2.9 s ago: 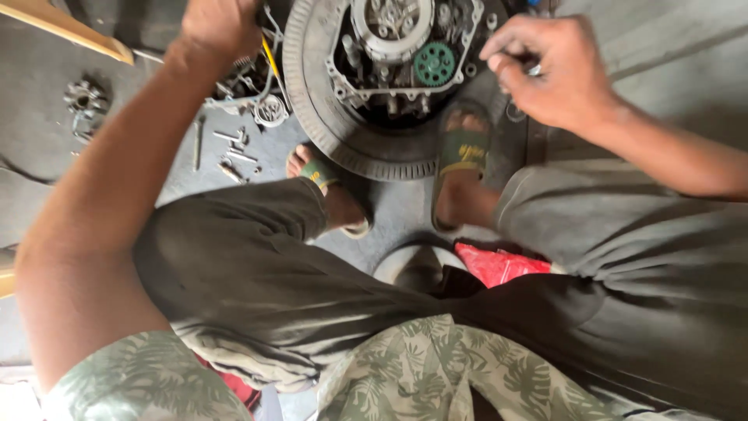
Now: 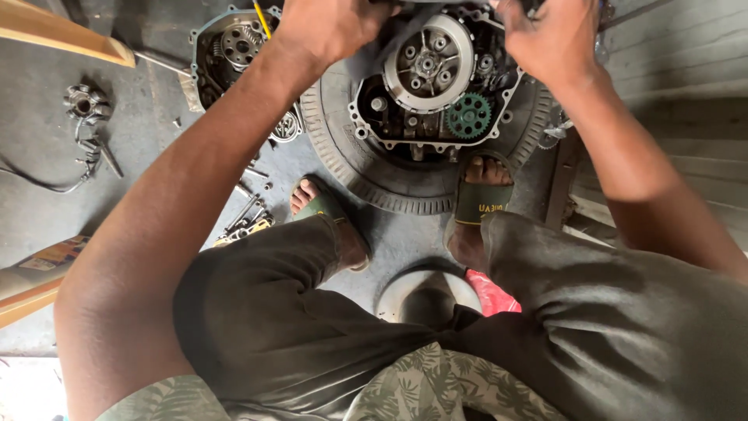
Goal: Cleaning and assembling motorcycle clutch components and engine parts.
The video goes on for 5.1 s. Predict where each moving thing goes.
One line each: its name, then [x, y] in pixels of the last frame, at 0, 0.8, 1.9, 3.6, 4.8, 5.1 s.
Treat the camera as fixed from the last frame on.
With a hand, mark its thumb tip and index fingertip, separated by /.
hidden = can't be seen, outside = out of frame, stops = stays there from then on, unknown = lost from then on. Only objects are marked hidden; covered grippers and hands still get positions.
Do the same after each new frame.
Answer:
dark grey cloth rag: [392, 33] [436, 16] [450, 15] [415, 26] [440, 30] [443, 42]
left hand: [392, 8]/outside [399, 74]/[431, 36] [397, 83]/[414, 31] [389, 80]/[414, 30] unknown
right hand: [498, 2]/outside [474, 40]/[467, 30] [459, 69]/[426, 9] unknown

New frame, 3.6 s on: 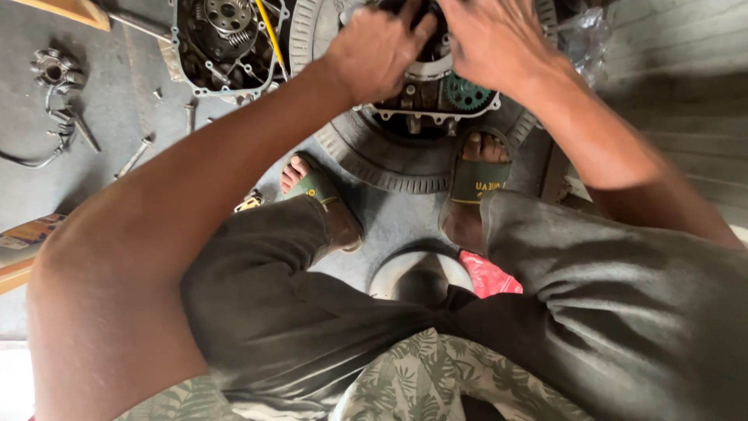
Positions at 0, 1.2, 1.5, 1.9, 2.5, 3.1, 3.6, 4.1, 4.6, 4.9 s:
dark grey cloth rag: [423, 12] [449, 17] [455, 29] [460, 22] [457, 24] [453, 18] [450, 34] [454, 38] [447, 27] [440, 27]

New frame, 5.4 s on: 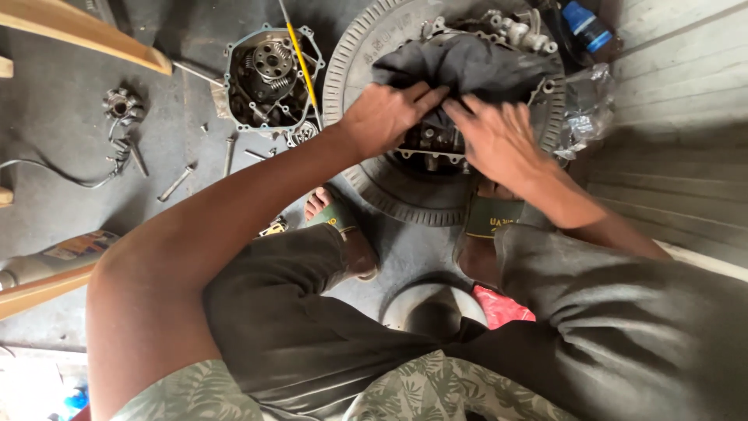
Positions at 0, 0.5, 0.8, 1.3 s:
dark grey cloth rag: [458, 70] [461, 77] [465, 126] [473, 122]
left hand: [405, 125]/[445, 82] [406, 110]/[430, 98] [434, 115]/[435, 109] [424, 130]/[432, 121]
right hand: [477, 141]/[452, 103] [463, 119]/[463, 107] [476, 117]/[478, 108] [552, 54]/[562, 57]

